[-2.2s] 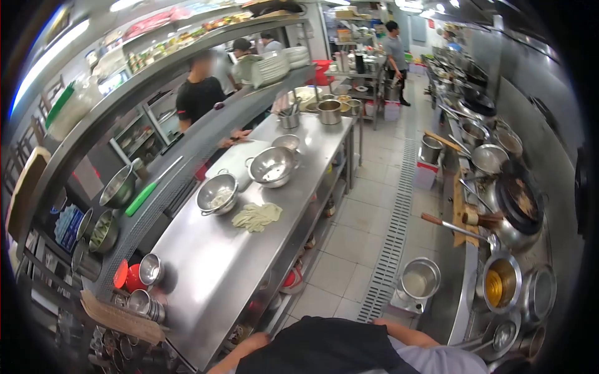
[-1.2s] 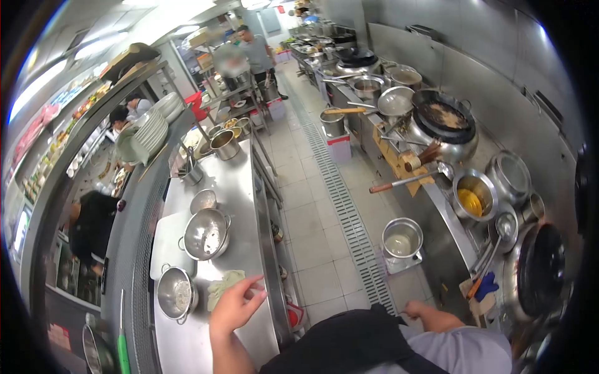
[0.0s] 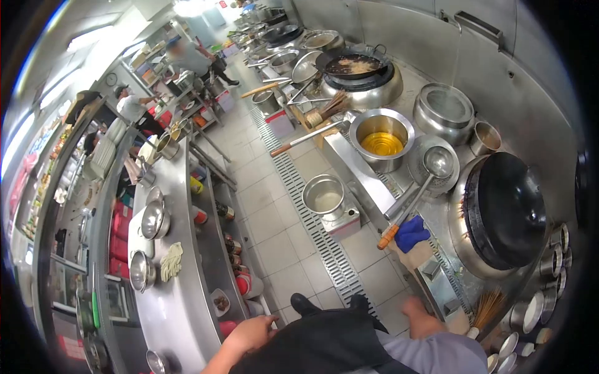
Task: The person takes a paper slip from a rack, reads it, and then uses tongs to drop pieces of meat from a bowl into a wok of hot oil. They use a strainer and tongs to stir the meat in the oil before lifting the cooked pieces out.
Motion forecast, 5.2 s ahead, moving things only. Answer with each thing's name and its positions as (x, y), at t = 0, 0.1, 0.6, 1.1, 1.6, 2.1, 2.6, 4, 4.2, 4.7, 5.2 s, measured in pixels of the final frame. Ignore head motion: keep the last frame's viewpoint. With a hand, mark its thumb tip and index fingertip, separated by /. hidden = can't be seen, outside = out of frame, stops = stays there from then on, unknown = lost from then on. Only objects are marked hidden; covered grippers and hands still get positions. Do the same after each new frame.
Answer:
left hand: (276, 330)/(274, 318) (282, 331)/(279, 318) (283, 331)/(278, 318) (257, 321)/(255, 315) (156, 283)/(157, 275) (86, 242)/(85, 241) (79, 266)/(77, 271) (58, 269)/(58, 272) (58, 269)/(59, 272) (52, 272)/(51, 273) (55, 283)/(55, 285)
right hand: (404, 307)/(408, 305) (407, 304)/(410, 303) (408, 300)/(410, 297) (360, 265)/(364, 261) (266, 253)/(266, 244) (99, 210)/(94, 210) (98, 219)/(95, 216) stops

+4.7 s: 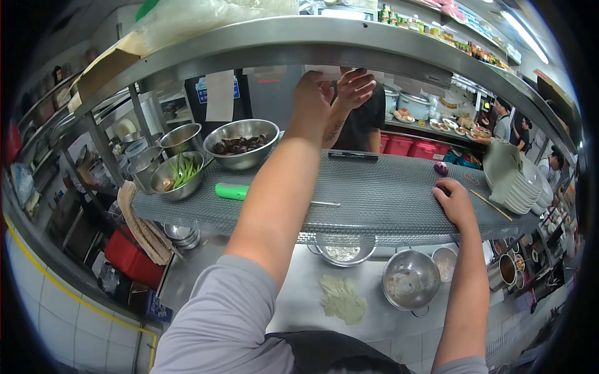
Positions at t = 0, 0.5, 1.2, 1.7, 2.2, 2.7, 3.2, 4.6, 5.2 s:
left hand: (319, 71)/(318, 67) (304, 76)/(302, 73) (301, 67)/(309, 60) (303, 79)/(302, 82) (322, 76)/(323, 75) (315, 70)/(314, 67) (326, 64)/(322, 63) (400, 111)/(402, 103) (420, 108)/(415, 106)

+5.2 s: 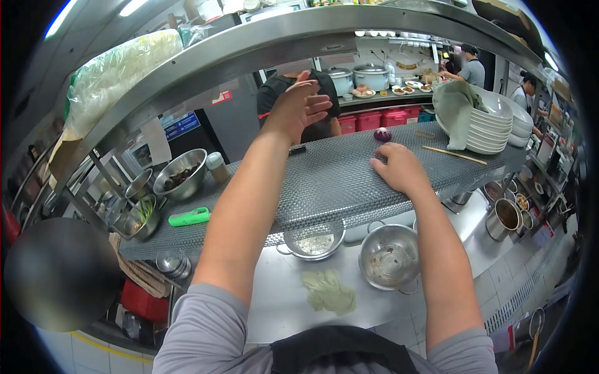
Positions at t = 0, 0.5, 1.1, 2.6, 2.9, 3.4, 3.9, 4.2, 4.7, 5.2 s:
white printed paper slip: (296, 68) (296, 68) (296, 68) (296, 68) (291, 75) (265, 79) (259, 75) stops
left hand: (317, 84)/(318, 84) (281, 73)/(275, 68) (282, 77)/(277, 71) (276, 77)/(271, 72) (280, 87)/(282, 85) (276, 85)/(277, 94) (269, 87)/(275, 88) stops

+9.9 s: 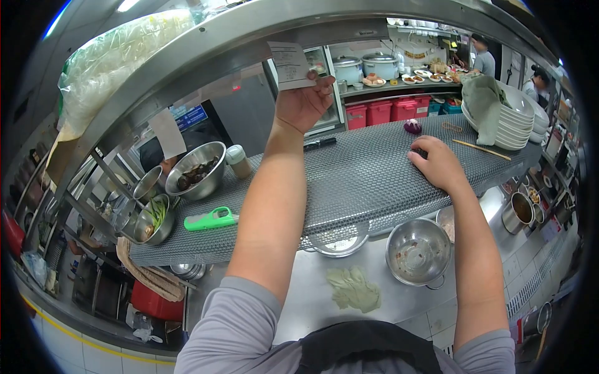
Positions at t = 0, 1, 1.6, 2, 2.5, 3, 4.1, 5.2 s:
white printed paper slip: (291, 65) (335, 74) (299, 90) (295, 85) (336, 102) (356, 94) (342, 91) (332, 88)
left hand: (297, 71)/(311, 77) (322, 83)/(325, 85) (312, 82)/(314, 90) (301, 71)/(312, 89) (348, 85)/(357, 107) (325, 85)/(333, 90) (333, 93)/(327, 93) (326, 92)/(323, 95)
right hand: (412, 155)/(416, 149) (413, 156)/(418, 147) (410, 157)/(413, 150) (410, 157)/(414, 149) (348, 89)/(346, 83) (363, 91)/(359, 88) (369, 94)/(378, 78) (358, 122)/(341, 97)

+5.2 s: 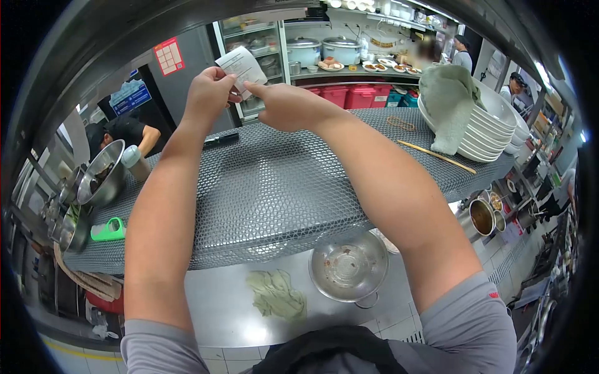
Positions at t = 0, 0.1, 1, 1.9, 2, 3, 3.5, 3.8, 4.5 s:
left hand: (234, 75)/(232, 80) (234, 76)/(233, 80) (233, 74)/(229, 78) (230, 74)/(227, 79) (231, 77)/(226, 79) (232, 75)/(225, 76) (231, 74)/(225, 76) (226, 75)/(222, 75) (222, 76)/(216, 78)
right hand: (269, 113)/(252, 82) (268, 114)/(251, 82) (265, 116)/(257, 81) (263, 116)/(264, 108) (262, 117)/(263, 110) (255, 115)/(253, 90) (256, 118)/(251, 100) (253, 108)/(253, 87) (256, 112)/(260, 108)

